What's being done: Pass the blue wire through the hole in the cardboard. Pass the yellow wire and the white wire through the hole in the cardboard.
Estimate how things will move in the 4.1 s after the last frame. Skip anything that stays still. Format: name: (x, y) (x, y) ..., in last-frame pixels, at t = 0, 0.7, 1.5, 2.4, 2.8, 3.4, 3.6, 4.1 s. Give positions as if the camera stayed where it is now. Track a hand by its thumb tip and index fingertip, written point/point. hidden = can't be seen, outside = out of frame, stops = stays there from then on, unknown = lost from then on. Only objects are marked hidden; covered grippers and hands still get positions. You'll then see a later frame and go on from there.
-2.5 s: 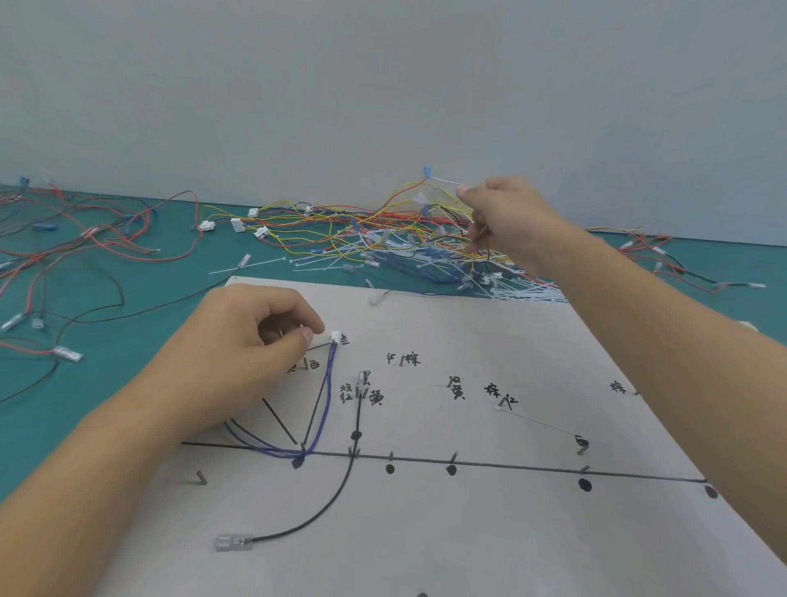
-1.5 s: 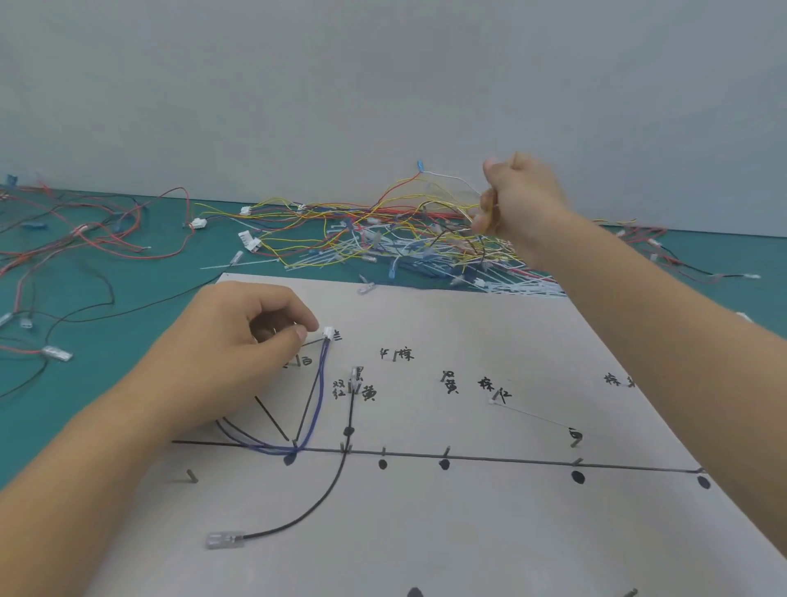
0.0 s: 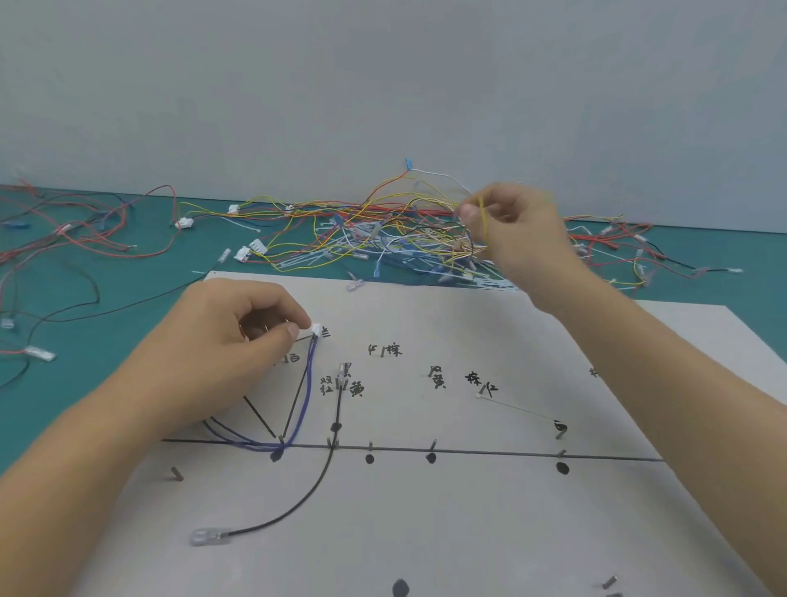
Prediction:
yellow and white wire pair with blue terminals: hidden hidden hidden (437, 248) (474, 204) (506, 197) (511, 197) (529, 197)
dark blue and black wire with white connector: hidden hidden hidden hidden (468, 223) (478, 220) (489, 212) (463, 207)
left hand: (292, 327)/(312, 327) (286, 326)/(305, 325) (431, 263)/(427, 250) (423, 243)/(412, 246) (418, 246)/(411, 247) (417, 238)/(431, 221) (506, 237)/(494, 211) (421, 213)/(420, 227)
right hand: (467, 211)/(462, 224) (395, 203)/(367, 197) (476, 274)/(466, 274) (446, 260)/(442, 259) (506, 174)/(510, 169) (550, 167)/(552, 165) (540, 165)/(538, 162) (601, 155)/(607, 142)

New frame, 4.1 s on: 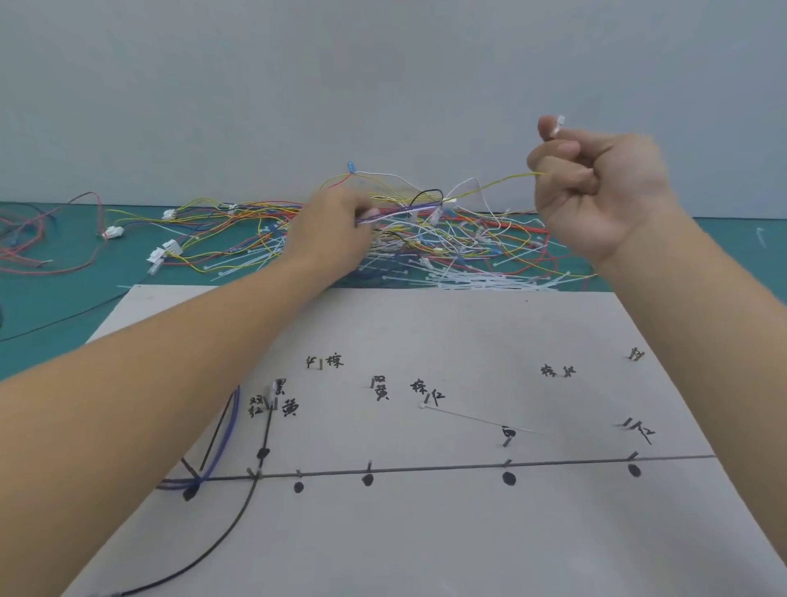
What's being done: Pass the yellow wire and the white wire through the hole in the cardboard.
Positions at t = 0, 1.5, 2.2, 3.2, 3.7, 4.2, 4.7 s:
yellow and white wire pair with blue terminals: (473, 191) (455, 192) (439, 200) (455, 211) (471, 224) (573, 168) (500, 199)
dark blue and black wire with white connector: (412, 204) (422, 208) (423, 203) (378, 193) (367, 201) (303, 191) (386, 212)
left hand: (367, 212)/(367, 227) (393, 231)/(416, 227) (414, 217)/(423, 211) (367, 196)/(372, 191) (375, 186)/(380, 195) (275, 197)/(270, 193) (398, 234)/(386, 229)
right hand: (540, 145)/(544, 130) (479, 196)/(477, 204) (453, 199)/(449, 207) (481, 205)/(488, 209) (483, 214)/(482, 220) (552, 171)/(558, 169) (480, 190)/(476, 196)

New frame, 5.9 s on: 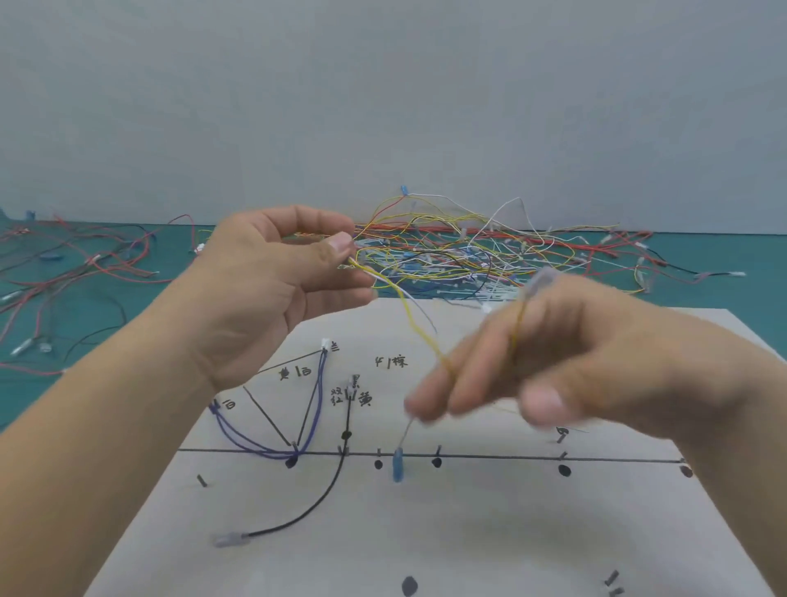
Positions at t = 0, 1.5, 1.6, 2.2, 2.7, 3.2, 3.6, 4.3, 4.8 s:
yellow and white wire pair with blue terminals: (406, 308) (338, 425) (332, 430) (305, 446) (259, 437) (272, 454) (275, 474) (314, 473) (314, 473)
white cardboard wiring board with markings: (465, 452) (465, 452) (465, 452) (465, 452) (465, 452) (465, 452) (465, 452) (465, 452) (507, 454)
left hand: (348, 250)/(352, 239) (339, 357)/(395, 385) (346, 379)/(384, 404) (300, 465)/(332, 502) (246, 451)/(273, 461) (256, 471)/(271, 482) (256, 501)/(270, 520) (119, 479)/(106, 430) (199, 484)/(205, 448)
right hand: (512, 420)/(458, 401) (356, 305)/(321, 290) (355, 314)/(316, 298) (320, 355)/(321, 350) (301, 341)/(313, 338) (299, 354)/(298, 339) (304, 358)/(292, 348) (386, 472)/(370, 460) (416, 448)/(420, 461)

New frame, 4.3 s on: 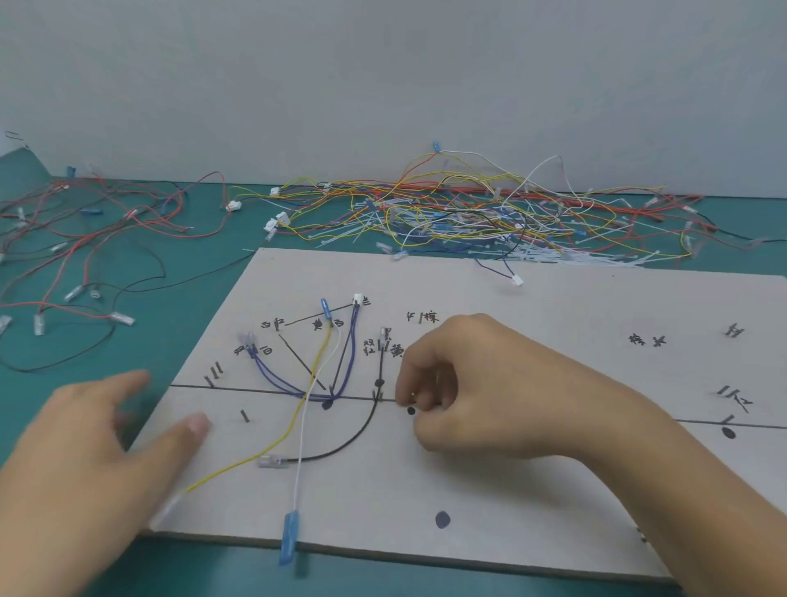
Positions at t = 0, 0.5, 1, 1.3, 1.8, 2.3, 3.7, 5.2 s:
yellow and white wire pair with blue terminals: (303, 406) (303, 406) (303, 406) (303, 406) (352, 396) (377, 408) (390, 414) (383, 422)
white cardboard wiring board with markings: (496, 401) (541, 408) (556, 407) stops
left hand: (171, 409)/(155, 368) (244, 418)/(248, 385) (233, 352)/(222, 353) (353, 293)/(351, 295) (370, 341)/(378, 319) (377, 340)/(379, 320) (386, 355)/(378, 302) (384, 400)/(412, 416)
right hand: (420, 416)/(404, 405) (449, 396)/(454, 408) (442, 353)/(449, 352) (423, 345)/(421, 349) (409, 384)/(363, 361) (390, 397)/(378, 400) (412, 415)/(406, 404) (393, 407)/(358, 411)

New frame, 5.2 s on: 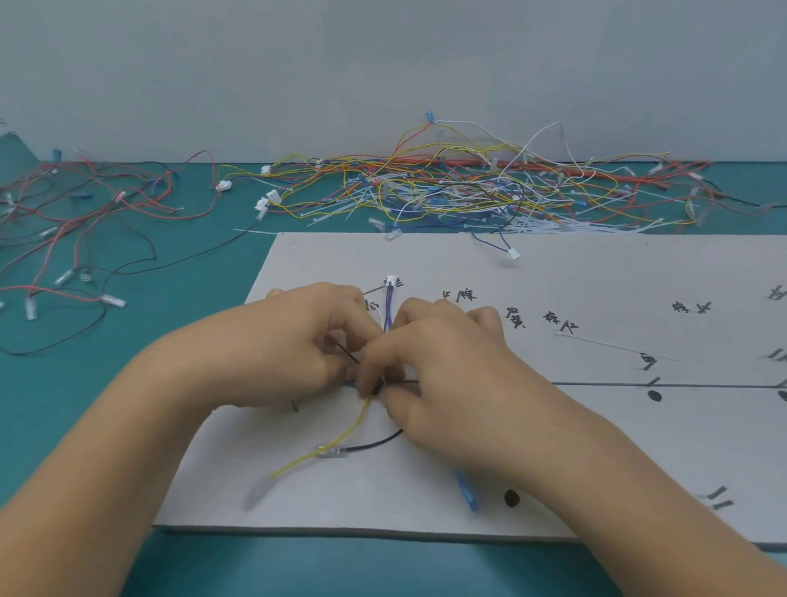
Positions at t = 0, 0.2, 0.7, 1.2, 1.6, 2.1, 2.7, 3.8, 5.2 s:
yellow and white wire pair with blue terminals: (371, 396) (366, 394) (378, 388) (374, 394) (378, 394) (378, 408) (367, 389) (371, 368) (375, 377)
left hand: (373, 375)/(400, 389) (381, 381)/(402, 380) (382, 375)/(381, 348) (385, 383)/(365, 347) (368, 489)/(355, 414) (406, 365)/(398, 366) (344, 567)/(309, 493) (282, 325)/(287, 318) (378, 350)/(382, 343)
right hand: (383, 381)/(347, 386) (389, 373)/(358, 381) (395, 380)/(361, 362) (375, 387)/(363, 373) (378, 371)/(369, 374) (371, 387)/(376, 396) (365, 386)/(365, 376) (366, 378)/(376, 379) (405, 381)/(392, 364)

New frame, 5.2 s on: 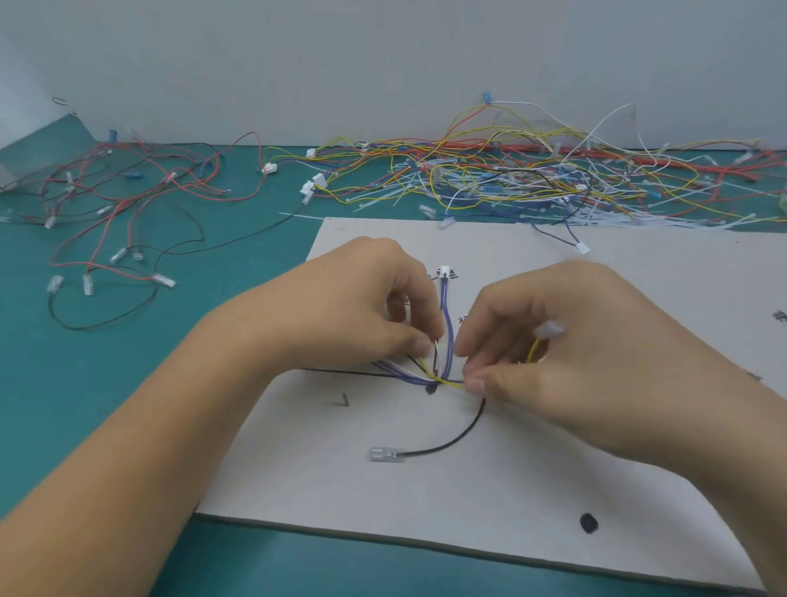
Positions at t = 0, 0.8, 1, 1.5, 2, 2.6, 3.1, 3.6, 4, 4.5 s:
yellow and white wire pair with blue terminals: (435, 377) (448, 381) (451, 384) (449, 385) (449, 386) (448, 386) (449, 386) (460, 389) (464, 387) (457, 390)
left hand: (434, 346)/(440, 340) (427, 374)/(477, 391) (433, 375)/(482, 387) (427, 368)/(507, 376) (425, 371)/(507, 382) (427, 370)/(507, 381) (426, 375)/(494, 371) (456, 381)/(463, 369) (456, 377)/(463, 362) (471, 391)/(450, 301)
right hand: (469, 384)/(459, 364) (524, 344)/(543, 322) (523, 347)/(544, 319) (526, 333)/(538, 306) (497, 307)/(484, 285) (488, 301)/(484, 288) (494, 301)/(474, 297) (486, 326)/(473, 281) (488, 327)/(476, 297) (497, 321)/(488, 311)

